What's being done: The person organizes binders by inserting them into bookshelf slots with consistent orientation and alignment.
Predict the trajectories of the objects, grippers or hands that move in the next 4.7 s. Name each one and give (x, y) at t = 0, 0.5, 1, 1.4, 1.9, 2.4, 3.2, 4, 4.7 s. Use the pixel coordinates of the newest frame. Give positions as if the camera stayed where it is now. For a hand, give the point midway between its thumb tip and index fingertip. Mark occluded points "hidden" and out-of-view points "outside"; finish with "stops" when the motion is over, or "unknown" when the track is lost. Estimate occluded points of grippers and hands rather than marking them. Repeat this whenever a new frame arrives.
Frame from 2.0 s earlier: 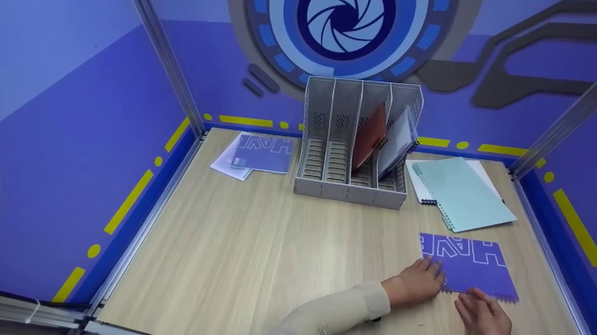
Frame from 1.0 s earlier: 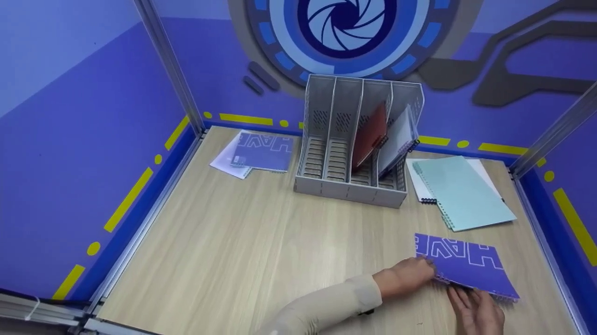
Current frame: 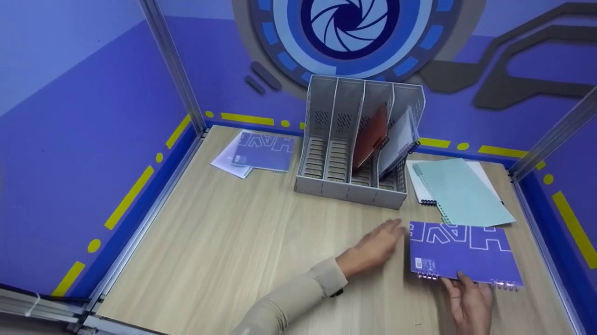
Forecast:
purple spiral notebook with white lettering: (464, 252) (458, 238) (451, 229) (435, 216) (424, 204) (414, 193) (392, 163) (380, 145) (368, 142)
left hand: (400, 237) (340, 185) (304, 168) (305, 174) stops
right hand: (468, 266) (464, 252) (455, 244) (439, 234) (428, 223) (417, 213) (396, 185) (383, 167) (367, 161)

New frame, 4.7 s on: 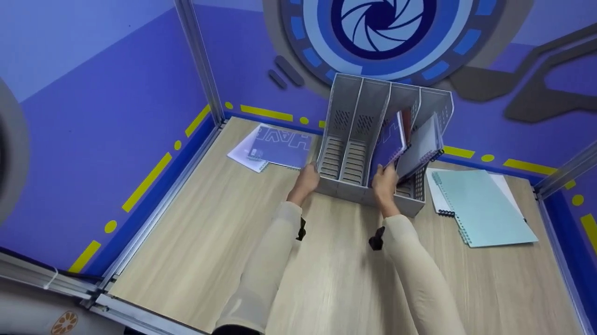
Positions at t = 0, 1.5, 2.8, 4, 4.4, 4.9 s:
left hand: (321, 173) (320, 172) (320, 174) (321, 173) (324, 166) (413, 216)
right hand: (385, 165) (378, 169) (378, 170) (413, 217) (428, 242) (436, 261)

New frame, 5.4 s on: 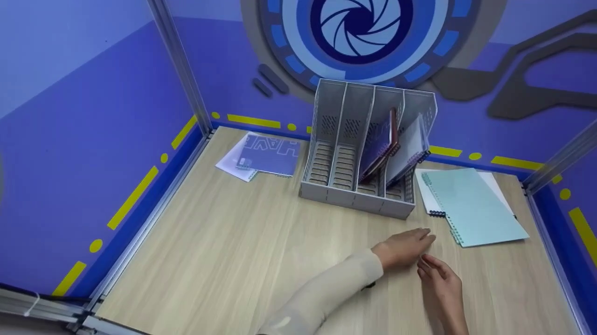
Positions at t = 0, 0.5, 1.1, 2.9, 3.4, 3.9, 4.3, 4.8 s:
mint green spiral notebook: (473, 206) (473, 206) (473, 206) (482, 229) (491, 233) (498, 243) (512, 243) (494, 229)
left hand: (430, 245) (448, 244) (455, 241) (490, 264) (451, 227) (440, 223) (440, 239) (429, 251)
right hand: (431, 263) (438, 265) (445, 264) unknown

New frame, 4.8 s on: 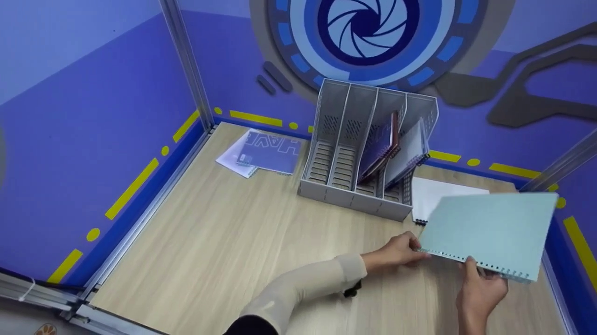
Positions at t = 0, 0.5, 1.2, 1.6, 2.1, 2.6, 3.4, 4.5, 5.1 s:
mint green spiral notebook: (490, 233) (473, 219) (461, 212) (442, 203) (412, 188) (391, 168) (385, 142) (358, 141) (352, 132)
left hand: (425, 253) (358, 203) (309, 170) stops
right hand: (481, 254) (475, 250) (467, 244) (449, 237) (419, 221) (397, 198) (389, 172) (359, 164) (350, 155)

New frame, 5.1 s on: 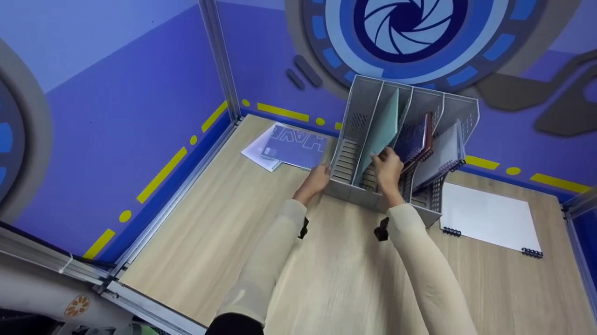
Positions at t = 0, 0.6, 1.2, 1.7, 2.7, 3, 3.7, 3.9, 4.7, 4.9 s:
white notebook with black rings: (490, 218) (490, 218) (490, 218) (490, 218) (490, 218) (490, 218) (490, 218) (490, 218) (495, 235) (494, 242)
left hand: (335, 170) (334, 170) (334, 171) (335, 166) (397, 251) (416, 264) (457, 260) (458, 252) (450, 249) (450, 249)
right hand: (378, 155) (376, 158) (392, 190) (428, 234) (451, 267) (453, 271) (454, 274) (455, 274) (457, 273) (463, 275)

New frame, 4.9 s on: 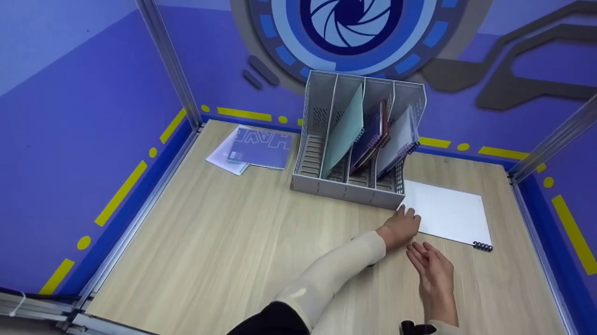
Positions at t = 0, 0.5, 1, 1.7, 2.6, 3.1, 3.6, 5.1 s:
white notebook with black rings: (445, 213) (450, 217) (449, 219) (448, 220) (461, 220) (472, 209) (450, 197) (380, 160)
left hand: (417, 227) (417, 230) (415, 232) (393, 229) (301, 168) (301, 174) stops
right hand: (430, 248) (440, 237) (442, 235) (450, 242) (459, 242) (472, 231) (450, 225) (379, 193)

